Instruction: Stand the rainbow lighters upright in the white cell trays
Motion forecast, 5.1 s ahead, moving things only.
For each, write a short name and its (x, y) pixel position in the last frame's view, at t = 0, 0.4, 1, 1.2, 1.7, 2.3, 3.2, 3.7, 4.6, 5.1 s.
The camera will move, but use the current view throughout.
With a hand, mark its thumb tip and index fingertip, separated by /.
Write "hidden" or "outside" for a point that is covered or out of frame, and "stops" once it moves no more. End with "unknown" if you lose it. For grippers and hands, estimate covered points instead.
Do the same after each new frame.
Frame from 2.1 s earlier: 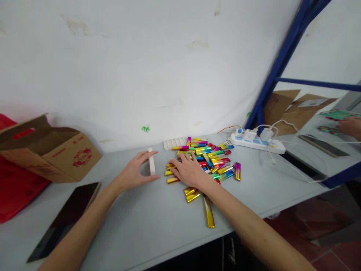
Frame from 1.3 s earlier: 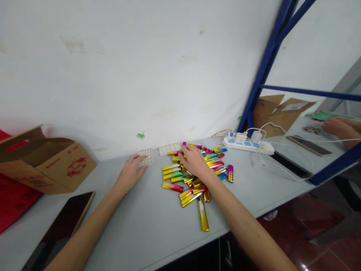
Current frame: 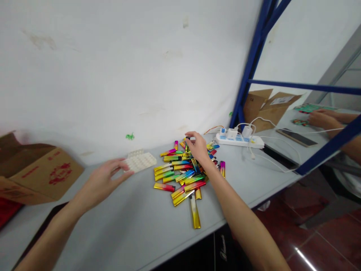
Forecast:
white cell tray: (140, 162) (144, 183) (159, 174) (159, 177) (160, 177) (159, 179) (155, 181) (156, 182) (159, 178) (159, 178)
blue and gold lighter: (188, 139) (172, 146) (160, 152) (155, 159) (145, 162) (130, 168) (133, 173) stops
magenta and gold lighter: hidden hidden (165, 152) (165, 152) (165, 152) (165, 152) (165, 152) (165, 152) (168, 144) (165, 152)
left hand: (132, 171)/(126, 171) (136, 195)/(136, 179) (154, 184)/(154, 167) (155, 188)/(153, 167) (157, 190)/(152, 174) stops
right hand: (186, 140)/(182, 135) (166, 149)/(171, 144) (161, 148)/(170, 156) (158, 154)/(171, 163) (158, 156)/(169, 164) (154, 161)/(160, 167) (151, 171)/(154, 172) (146, 173)/(152, 171) (171, 147)/(171, 143) (161, 140)/(167, 147)

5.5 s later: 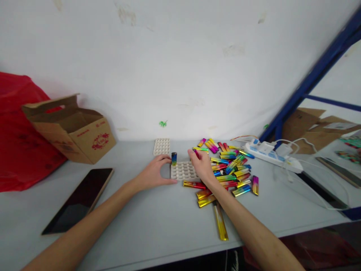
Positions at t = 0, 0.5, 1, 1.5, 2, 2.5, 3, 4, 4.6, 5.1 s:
magenta and gold lighter: (197, 154) (187, 155) (175, 160) stops
green and gold lighter: hidden hidden hidden hidden hidden (204, 152) (198, 150) (196, 156) (190, 154) (180, 162)
right hand: (185, 146)/(194, 161) (179, 153)/(182, 159) (173, 161)/(177, 164) (197, 150)/(193, 149) (201, 152)/(201, 152) (200, 153)/(200, 152) (193, 142)/(190, 149) (193, 140)/(196, 160) (187, 146)/(185, 158) (175, 159)/(181, 165)

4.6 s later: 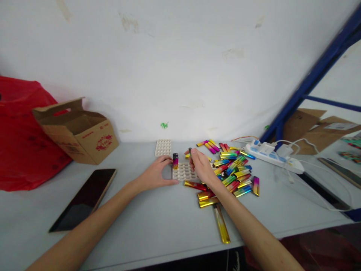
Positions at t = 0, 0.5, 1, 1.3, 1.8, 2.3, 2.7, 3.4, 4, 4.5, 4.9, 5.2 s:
green and gold lighter: (191, 155) (180, 163) (176, 165) (175, 165) (175, 165) (175, 165) (175, 165) (175, 165) (175, 165) (175, 165) hidden hidden
magenta and gold lighter: (202, 143) (202, 143) (202, 143) (202, 143) (201, 145) (196, 150) (189, 159) (190, 158) (179, 167) (175, 169) stops
magenta and gold lighter: hidden hidden hidden hidden hidden hidden hidden hidden hidden hidden (215, 149) (206, 146)
right hand: (188, 147)/(185, 159) (177, 159)/(182, 166) (172, 167)/(177, 167) (193, 150)/(191, 154) (204, 147)/(200, 147) (190, 143)/(196, 150) (183, 145)/(186, 162) (189, 144)/(185, 162) (174, 166)/(179, 169) (183, 160)/(187, 166) (213, 156)/(210, 157) (203, 147)/(202, 146)

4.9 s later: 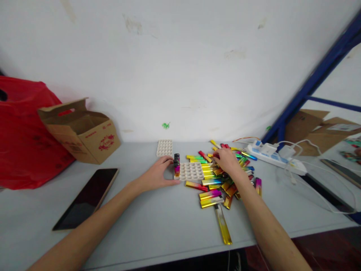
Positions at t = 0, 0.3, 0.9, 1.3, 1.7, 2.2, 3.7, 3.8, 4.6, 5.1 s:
magenta and gold lighter: (216, 150) (208, 146) (202, 151) (203, 153) (200, 157) (185, 170) (177, 174) (177, 174) (177, 174) (172, 174)
red and gold lighter: (197, 186) (197, 186) (197, 186) (197, 186) (197, 186) (197, 186) (190, 178) (191, 171) (199, 158) (197, 155)
right hand: (214, 157)/(212, 157) (204, 147)/(203, 146) (196, 145)/(197, 149) (193, 147)/(200, 163) (189, 152)/(196, 164) (178, 162)/(188, 172) (190, 182)/(192, 180) (189, 175)/(193, 173) (186, 152)/(197, 163) (189, 153)/(193, 162)

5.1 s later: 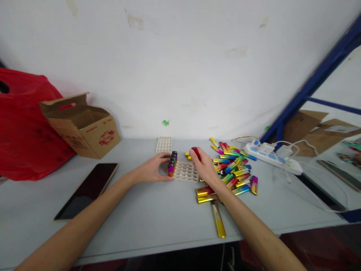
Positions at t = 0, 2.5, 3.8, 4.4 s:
red and gold lighter: (196, 152) (180, 157) stops
silver and gold lighter: (218, 221) (218, 221) (194, 145) (196, 153)
left hand: (173, 180)/(175, 165) (206, 231)/(198, 245) (175, 180)/(173, 165) (175, 181)/(175, 166)
right hand: (187, 150)/(191, 160) (204, 164)/(204, 168) (185, 142)/(188, 149) (187, 152)/(196, 162)

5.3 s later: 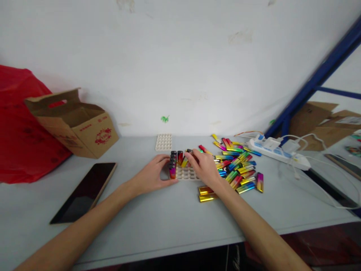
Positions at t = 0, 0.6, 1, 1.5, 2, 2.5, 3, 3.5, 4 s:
green and gold lighter: hidden hidden (195, 155) (194, 155) (192, 154) (201, 147) (200, 148) (196, 152) (184, 162)
right hand: (181, 155)/(188, 163) (188, 152)/(190, 158) (203, 149)/(201, 147) (193, 155)/(190, 152) (192, 155)/(191, 155) (191, 143)/(197, 149) (189, 141)/(199, 156) (187, 148)/(190, 158) (181, 162)/(183, 164)

